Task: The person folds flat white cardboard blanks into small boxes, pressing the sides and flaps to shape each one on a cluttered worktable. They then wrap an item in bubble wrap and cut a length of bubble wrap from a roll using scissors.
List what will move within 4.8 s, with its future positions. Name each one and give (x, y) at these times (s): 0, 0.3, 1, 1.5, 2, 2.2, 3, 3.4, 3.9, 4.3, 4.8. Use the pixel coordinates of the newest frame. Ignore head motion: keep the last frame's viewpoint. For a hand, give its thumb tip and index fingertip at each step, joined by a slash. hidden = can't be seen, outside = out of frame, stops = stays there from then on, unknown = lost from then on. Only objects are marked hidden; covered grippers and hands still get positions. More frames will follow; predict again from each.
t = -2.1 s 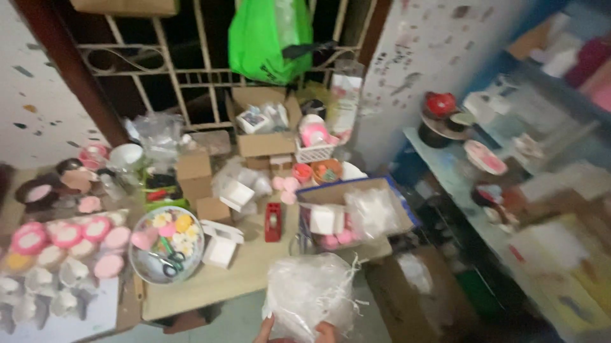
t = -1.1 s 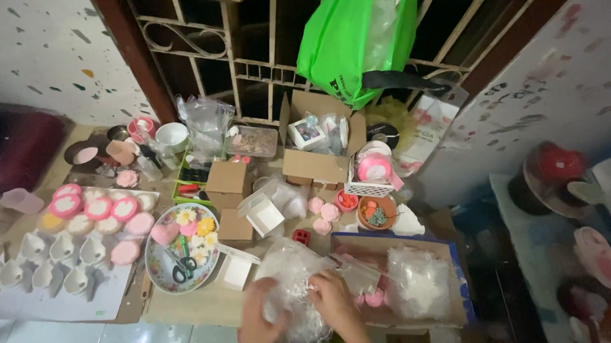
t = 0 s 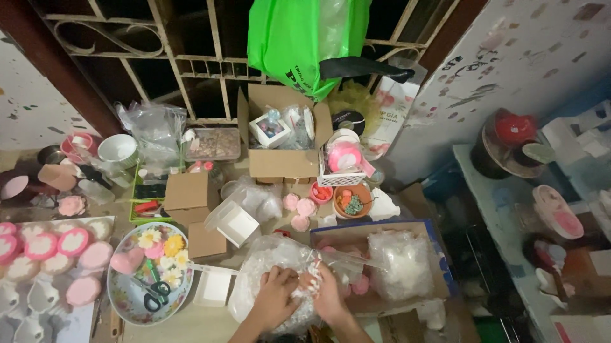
white box with window lid: (347, 269) (347, 269) (347, 269) (347, 269) (347, 269) (347, 269) (347, 269) (347, 269) (347, 269) (338, 287) (342, 279)
wad of white shredded paper: (313, 276) (320, 269) (399, 249) (366, 254) (368, 257) (349, 269) (347, 276) (346, 280) (432, 263) (406, 291) (397, 293)
left hand: (300, 302)/(300, 281) (299, 298)/(295, 278) (319, 259)/(316, 243) (344, 214)/(352, 220) (359, 247)/(374, 247) (350, 243)/(378, 238) (362, 255)/(376, 246) (357, 251)/(377, 235) (333, 253)/(339, 236) (309, 283)/(331, 259) (331, 263)/(334, 261)
right hand: (314, 265)/(311, 274) (325, 252)/(323, 258) (444, 199)/(430, 221) (381, 248)/(376, 243) (380, 244)/(384, 217) (348, 281)/(361, 242) (360, 267)/(384, 231) (354, 291)/(375, 253) (423, 274)/(425, 254) (407, 302)/(408, 280) (405, 303)/(402, 281)

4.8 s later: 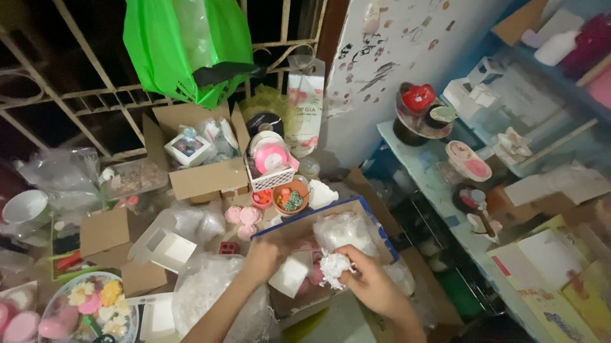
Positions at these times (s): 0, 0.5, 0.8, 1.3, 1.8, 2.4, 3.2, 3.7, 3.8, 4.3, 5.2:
white box with window lid: (291, 272) (302, 266) (293, 257) (291, 251) (300, 255) (301, 253) (290, 249) (287, 244) (289, 246) (283, 244) (291, 258)
wad of white shredded paper: (334, 269) (306, 235) (293, 250) (292, 252) (300, 256) (301, 255) (291, 250) (288, 245) (289, 247) (284, 245) (291, 260)
left hand: (281, 261)/(284, 257) (289, 217)/(290, 208) (275, 216)/(273, 208) (268, 219)/(266, 212) (292, 252)/(286, 222) (288, 251)/(289, 229) (282, 249)/(275, 222) (280, 251)/(273, 223) (280, 252)/(273, 224) (276, 256)/(267, 230) (284, 252)/(277, 237)
right hand: (343, 276)/(337, 256) (315, 234)/(302, 222) (303, 254)/(301, 229) (319, 249)/(316, 240) (314, 251)/(309, 239) (315, 263)/(313, 245) (309, 269)/(312, 252) (307, 274)/(316, 254) (306, 271)/(311, 258) (279, 267)/(280, 262) (308, 256)/(320, 236)

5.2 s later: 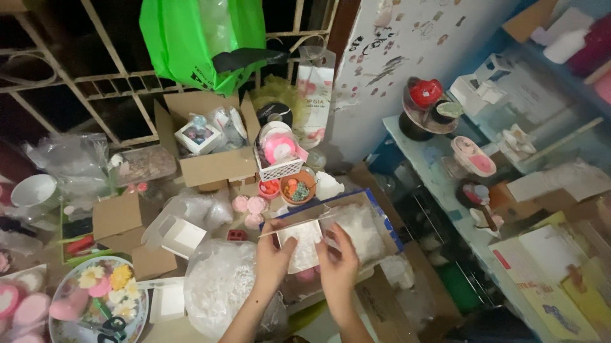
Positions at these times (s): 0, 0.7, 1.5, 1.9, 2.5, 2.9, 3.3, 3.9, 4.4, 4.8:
white box with window lid: (302, 246) (301, 255) (303, 250) (302, 250) (305, 249) (307, 250) (304, 258) (306, 254) (301, 258) (376, 239)
wad of white shredded paper: (302, 248) (300, 256) (303, 249) (304, 250) (305, 250) (307, 250) (304, 259) (306, 255) (301, 259) (376, 238)
left hand: (294, 240)/(286, 225) (287, 241)/(287, 232) (294, 248)/(288, 231) (297, 242)/(288, 227) (297, 252)/(294, 230) (300, 255)/(298, 236) (291, 246)/(294, 239) (300, 262)/(303, 234) (295, 264)/(298, 248) (271, 251)/(272, 240)
right hand: (319, 243)/(331, 225) (316, 236)/(318, 229) (306, 255)/(310, 237) (306, 263)/(309, 234) (312, 263)/(309, 236) (312, 263)/(309, 252) (313, 263)/(316, 242) (323, 264)/(316, 244) (320, 273)/(324, 254) (391, 252)/(391, 246)

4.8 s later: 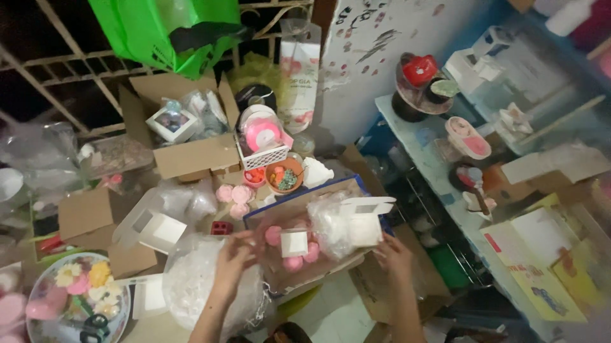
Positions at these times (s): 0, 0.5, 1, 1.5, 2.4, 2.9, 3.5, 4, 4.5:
clear plastic bag of shredded paper: (212, 284) (212, 284) (206, 292) (210, 293) (217, 289) (201, 299) stops
white box with window lid: (364, 229) (363, 244) stops
wad of white shredded paper: hidden hidden (233, 279) (254, 268) (265, 265) (262, 271) (282, 257) (281, 250) (267, 288)
left hand: (251, 248)/(253, 235) (172, 266)/(174, 259) (237, 296)/(231, 278) (237, 292)/(234, 283) (234, 288)/(236, 281) (250, 245)/(271, 236) (275, 238)/(293, 235) (274, 232)/(299, 226) (252, 230)/(275, 220)
right hand: (379, 242)/(379, 235) (327, 257)/(331, 248) (237, 275)/(234, 266) (252, 247)/(256, 262) (271, 230)/(267, 242) (267, 248)/(261, 238) (279, 256)/(281, 242) (286, 258)/(289, 228) (271, 287)/(270, 263)

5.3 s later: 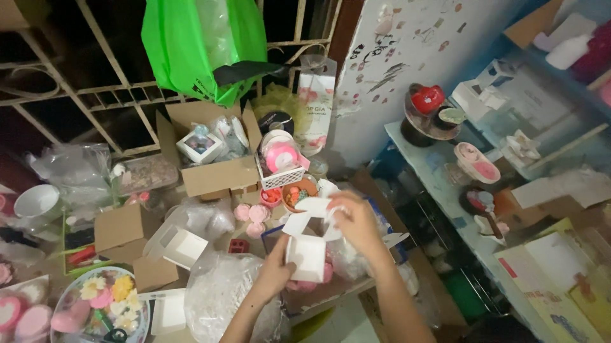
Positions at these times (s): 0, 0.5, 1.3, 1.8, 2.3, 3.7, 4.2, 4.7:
smaller white box with window lid: (306, 257) (307, 256) (305, 255) (308, 263) (306, 265) (310, 261) (294, 253) (309, 244)
wad of white shredded paper: (334, 217) (306, 241) (303, 250) (303, 255) (305, 263) (307, 262) (294, 253) (308, 245)
left hand: (293, 266)/(290, 231) (292, 248)/(294, 226) (295, 258)/(290, 231) (297, 260)/(296, 244) (295, 257)/(297, 240) (293, 259)/(301, 241) (279, 250)/(284, 248) (178, 273)/(182, 270)
right hand: (334, 216)/(327, 211) (317, 247)/(316, 228) (315, 256)/(315, 245) (311, 267)/(308, 251) (315, 269)/(314, 248) (298, 291)/(305, 263) (304, 277)/(299, 272) (298, 272)/(298, 265)

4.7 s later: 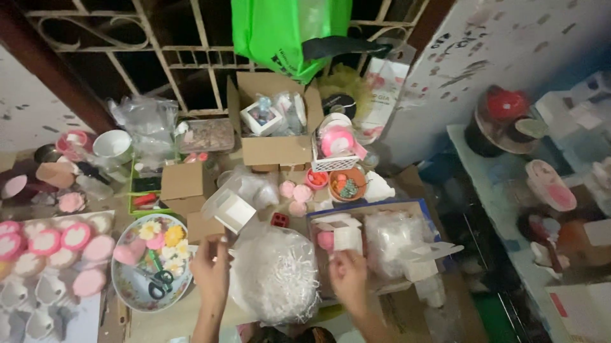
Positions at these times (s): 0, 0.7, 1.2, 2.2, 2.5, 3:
wad of white shredded paper: hidden (298, 267) (319, 248) (338, 263) (333, 248) (328, 249)
left hand: (224, 239)/(227, 237) (298, 279)/(301, 271) (295, 280)/(294, 278) (322, 223)/(326, 223) (338, 233)/(360, 227) (313, 229)/(330, 214)
right hand: (331, 264)/(332, 257) (303, 261)/(302, 261) (328, 225)/(325, 233) (348, 248)/(336, 244) (333, 250)/(333, 248) (314, 248)/(315, 215)

